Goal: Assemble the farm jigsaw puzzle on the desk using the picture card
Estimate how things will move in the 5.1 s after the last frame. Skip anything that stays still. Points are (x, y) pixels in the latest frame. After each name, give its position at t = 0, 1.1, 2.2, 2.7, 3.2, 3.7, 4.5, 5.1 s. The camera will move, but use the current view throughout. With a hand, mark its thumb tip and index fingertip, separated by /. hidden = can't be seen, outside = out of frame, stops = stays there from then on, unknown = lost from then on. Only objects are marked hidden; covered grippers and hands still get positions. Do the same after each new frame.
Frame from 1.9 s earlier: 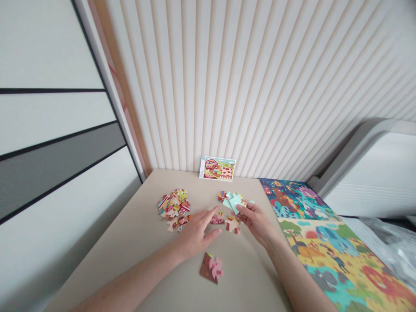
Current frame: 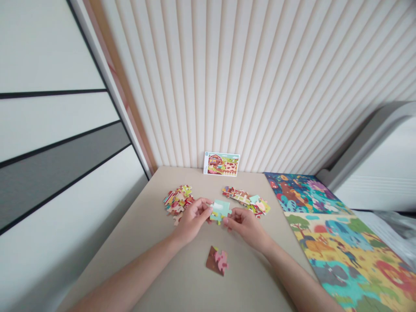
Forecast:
light blue puzzle piece with cloud: (220, 211) (218, 212) (220, 215) (220, 219) (221, 222) (222, 223) (218, 215) (216, 212)
pale blue sky puzzle piece: (255, 199) hidden (259, 194) (260, 192) (260, 195) stops
left hand: (214, 207)/(213, 205) (216, 213)/(213, 209) (216, 216)/(215, 207) (218, 223)/(220, 211) (216, 226)/(223, 216) (216, 226)/(223, 218) (215, 225)/(219, 218) (213, 221)/(217, 215)
right hand: (225, 219)/(230, 226) (251, 200)/(249, 201) (260, 198)/(261, 190) (267, 199)/(265, 189) (267, 195)/(265, 193) (269, 198)/(268, 192) (251, 198)/(250, 191) (253, 197)/(252, 185)

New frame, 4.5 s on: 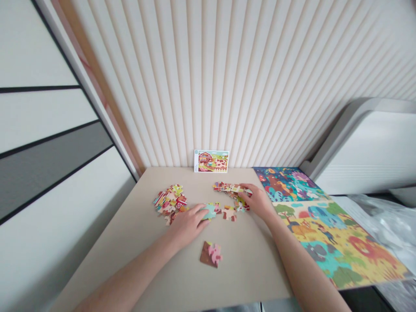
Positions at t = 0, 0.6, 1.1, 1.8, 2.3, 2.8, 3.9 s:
white fence corner puzzle piece: (239, 189) (238, 186) (239, 196) (258, 242) (261, 255) (264, 256) (264, 256)
light blue puzzle piece with cloud: (210, 211) (208, 209) (206, 208) (206, 208) (206, 208) (208, 209) (217, 219)
left hand: (208, 221)/(211, 214) (206, 218)/(209, 211) (211, 239)/(215, 232) (211, 268)/(217, 250) (208, 274)/(213, 256) (204, 219)/(209, 208) (212, 220)/(215, 201)
right hand: (242, 192)/(240, 185) (243, 191)/(241, 180) (247, 204)/(242, 192) (264, 267)/(254, 248) (267, 273)/(256, 257) (248, 213)/(241, 198) (238, 207)/(234, 194)

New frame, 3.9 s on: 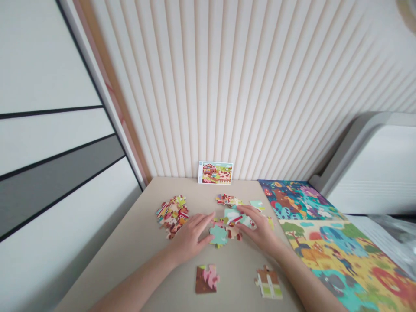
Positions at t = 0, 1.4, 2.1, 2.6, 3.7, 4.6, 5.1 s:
sky puzzle piece with red roof edge: (237, 218) (205, 205) stops
brown and green puzzle piece: hidden hidden hidden hidden hidden (231, 210) (240, 202)
left hand: (212, 236)/(217, 215) (200, 214)/(205, 210) (216, 239)/(223, 228) (210, 221)/(213, 214) (219, 234)/(224, 225) (210, 232)/(223, 228) (216, 239)/(220, 230)
right hand: (240, 223)/(236, 209) (257, 202)/(253, 205) (258, 204)/(256, 199) (254, 209)/(251, 206) (237, 213)/(234, 206) (236, 219)/(234, 214) (247, 210)/(247, 197)

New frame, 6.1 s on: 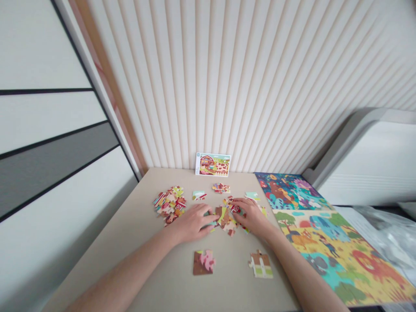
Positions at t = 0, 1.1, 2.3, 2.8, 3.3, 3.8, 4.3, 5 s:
red barn window puzzle piece: (235, 208) (254, 196) (248, 195) (232, 218) stops
light blue edge puzzle piece: (242, 210) (242, 210) (242, 210) (243, 211) (244, 212) (256, 195) (248, 200) (254, 209)
left hand: (212, 227)/(219, 219) (211, 242)/(216, 208) (196, 203)/(193, 208) (207, 213)/(208, 212) (206, 213)/(206, 213) (206, 213)/(208, 212) (208, 212)/(209, 202) (203, 206)/(204, 199)
right hand: (236, 213)/(230, 204) (253, 199)/(252, 189) (248, 200)/(248, 187) (239, 212)/(235, 203) (243, 214)/(246, 209) (260, 194)/(260, 189) (252, 196)/(251, 198) (252, 193)/(252, 190)

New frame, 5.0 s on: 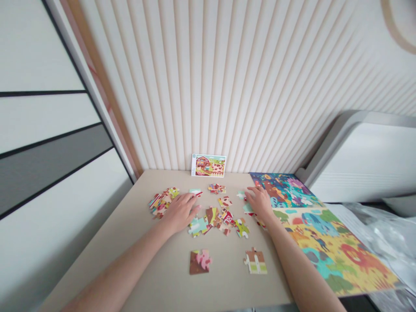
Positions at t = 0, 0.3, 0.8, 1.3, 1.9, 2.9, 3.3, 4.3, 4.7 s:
purple and red puzzle piece: hidden hidden hidden (218, 189) (218, 189) (218, 190) (236, 179) (251, 229) (249, 231)
left hand: (199, 207)/(200, 200) (198, 206)/(200, 198) (197, 206)/(200, 197) (181, 200)/(182, 191) (184, 206)/(182, 190) (191, 234)/(196, 214) (191, 227)/(196, 217) (195, 229)/(208, 216) (196, 232)/(208, 216)
right hand: (248, 193)/(248, 190) (245, 198)/(243, 197) (245, 198)/(243, 195) (247, 198)/(244, 196) (230, 196)/(230, 191) (216, 196)/(220, 193) (230, 183)/(234, 183) (251, 234)/(248, 221) (248, 236)/(245, 218)

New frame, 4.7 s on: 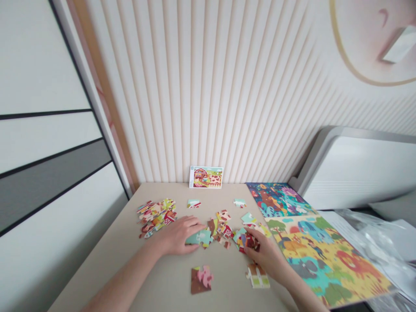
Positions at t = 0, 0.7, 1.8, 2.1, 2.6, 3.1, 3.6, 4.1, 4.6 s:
purple and red puzzle piece: (249, 242) hidden (146, 224) (155, 222) (138, 230) (139, 232) stops
left hand: (196, 246)/(208, 229) (195, 246)/(203, 222) (150, 227)/(151, 216) (159, 226)/(160, 217) (145, 231)/(145, 223) (157, 224)/(158, 217) (189, 211)/(194, 207) (188, 215)/(194, 209) (206, 232)/(210, 222)

